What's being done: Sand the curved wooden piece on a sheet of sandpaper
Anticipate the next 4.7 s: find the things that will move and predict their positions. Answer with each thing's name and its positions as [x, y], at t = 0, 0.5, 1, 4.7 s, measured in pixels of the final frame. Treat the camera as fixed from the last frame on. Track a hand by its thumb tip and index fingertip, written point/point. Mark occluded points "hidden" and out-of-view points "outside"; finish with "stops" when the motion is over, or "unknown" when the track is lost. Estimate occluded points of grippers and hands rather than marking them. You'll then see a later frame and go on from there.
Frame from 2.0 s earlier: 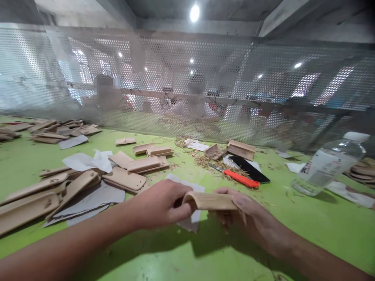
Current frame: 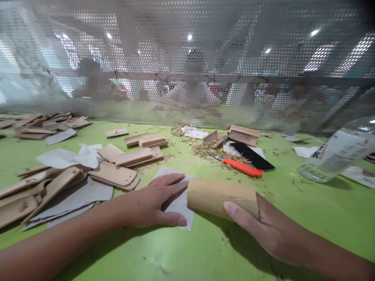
curved bamboo piece: [223, 198] [218, 215] hidden [240, 173]
pale gray sandpaper sheet: [173, 197] [173, 198] [174, 198] [169, 221]
left hand: [187, 228]/[190, 184] [183, 231]/[189, 186] [183, 232]/[189, 185] [160, 246]/[175, 227]
right hand: [222, 212]/[210, 201] [213, 234]/[200, 208] unknown

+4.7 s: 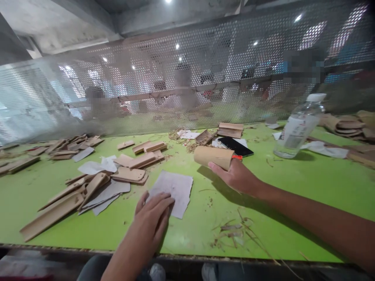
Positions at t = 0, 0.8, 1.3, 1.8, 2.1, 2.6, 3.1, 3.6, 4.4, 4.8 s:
curved bamboo piece: [214, 158] [206, 171] [200, 180] [204, 193] [200, 191] [196, 187] [192, 189] [194, 190] [197, 207] [197, 209]
pale gray sandpaper sheet: [171, 194] [170, 190] [168, 195] [164, 197] [164, 197] [162, 196] [161, 198] stops
left hand: [166, 210]/[176, 201] [174, 219]/[181, 201] [173, 216]/[182, 209] [171, 214]/[173, 192] [173, 215]/[174, 196] [172, 213]/[175, 195] stops

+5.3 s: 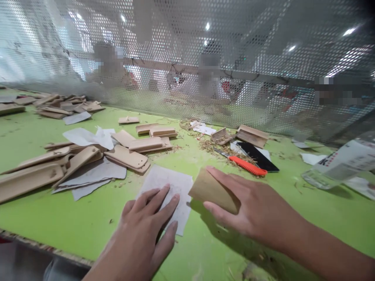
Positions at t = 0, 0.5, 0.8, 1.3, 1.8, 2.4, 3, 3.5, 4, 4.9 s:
curved bamboo piece: [214, 192] [219, 190] [224, 187] [223, 194] [226, 203] [224, 202] [212, 203] [214, 210] [213, 215] [212, 217]
pale gray sandpaper sheet: [165, 198] [165, 199] [182, 210] [174, 204] [174, 203] [170, 206] [168, 207] [169, 206] [167, 206] [170, 211]
left hand: [169, 220]/[179, 198] [160, 221]/[174, 214] [160, 223]/[176, 219] [163, 230]/[184, 219] [151, 235]/[182, 215] [154, 230]/[181, 213] [158, 227]/[182, 212] [159, 224]/[181, 211] [158, 222]/[181, 208] [184, 204]/[196, 189]
right hand: [207, 198]/[207, 166] [205, 197]/[201, 176] [216, 169]/[201, 188] [219, 170]/[207, 214] [223, 178]/[210, 221] [223, 177]/[208, 219] [231, 205]/[197, 210] [216, 229]/[196, 193] [219, 236]/[198, 205] [221, 242]/[200, 212]

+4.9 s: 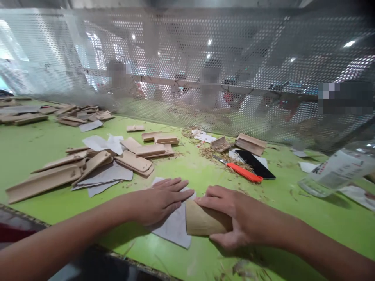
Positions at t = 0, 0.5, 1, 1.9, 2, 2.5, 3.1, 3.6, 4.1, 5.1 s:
curved bamboo piece: [209, 218] [229, 196] [225, 203] [220, 203] [221, 203] [213, 208] [205, 210] [210, 199] [206, 222] [206, 215]
pale gray sandpaper sheet: [171, 211] [167, 210] [166, 206] [170, 203] [170, 203] [166, 202] [162, 206] [163, 207] [165, 210] [166, 211]
left hand: [183, 205]/[195, 193] [181, 203]/[196, 191] [172, 232]/[185, 217] [172, 231]/[185, 217] [173, 230]/[185, 215] [174, 232]/[183, 206] [177, 233]/[180, 198] [178, 236]/[182, 199] [183, 237]/[185, 199] [181, 239]/[184, 201]
right hand: [216, 240]/[198, 213] [233, 186]/[211, 185] [227, 184]/[210, 201] [234, 198]/[206, 202] [233, 197]/[205, 197] [206, 225]/[199, 191] [199, 220]/[192, 194] [205, 213]/[199, 189] [201, 232]/[193, 199] [199, 229]/[194, 199]

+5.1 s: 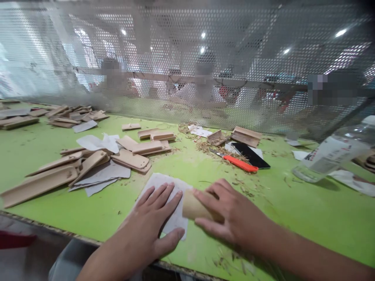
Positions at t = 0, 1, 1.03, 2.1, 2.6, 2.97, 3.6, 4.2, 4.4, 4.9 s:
curved bamboo piece: [203, 205] [222, 197] [222, 197] [206, 192] [195, 195] [207, 199] [219, 171] [219, 174] [213, 178] [214, 177]
pale gray sandpaper sheet: [164, 204] [164, 204] [164, 203] [160, 203] [160, 203] [160, 203] [168, 204] [179, 185] [174, 182] [173, 181]
left hand: [181, 229]/[182, 194] [179, 229]/[181, 194] [179, 229]/[181, 194] [180, 222]/[183, 195] [200, 207]/[186, 235] [216, 218]/[205, 246] [175, 214]/[179, 189] [187, 195]/[191, 171] [184, 192]/[193, 176] [184, 207]/[194, 175]
right hand: [198, 219]/[191, 191] [220, 171]/[206, 202] [220, 172]/[205, 202] [212, 200]/[199, 196] [215, 188]/[215, 158] [210, 191]/[196, 185] [217, 174]/[229, 198] [218, 177]/[225, 194] [210, 188]/[203, 180] [209, 190]/[203, 178]

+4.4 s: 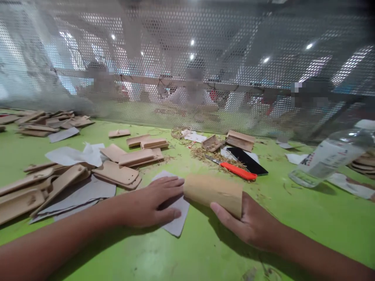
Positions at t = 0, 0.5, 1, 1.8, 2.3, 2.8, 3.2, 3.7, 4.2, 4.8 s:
curved bamboo piece: [213, 194] [214, 193] [215, 188] [215, 216] [207, 212] [203, 204] [213, 190] [197, 206] [207, 191] [203, 179]
left hand: [180, 214]/[189, 190] [182, 233]/[191, 190] [181, 234]/[189, 188] [180, 236]/[183, 183] [180, 237]/[183, 185] [180, 237]/[180, 182] [184, 187]/[191, 168] [178, 179]/[159, 200] [177, 170]/[162, 190] [175, 173]/[176, 162]
right hand: [211, 207]/[202, 196] [210, 210]/[201, 193] [209, 211]/[202, 198] [211, 212]/[213, 197] [206, 208]/[204, 195] [202, 209]/[201, 199] [218, 179]/[215, 203] [214, 191]/[225, 266] [229, 168]/[240, 198] [201, 186]/[196, 167]

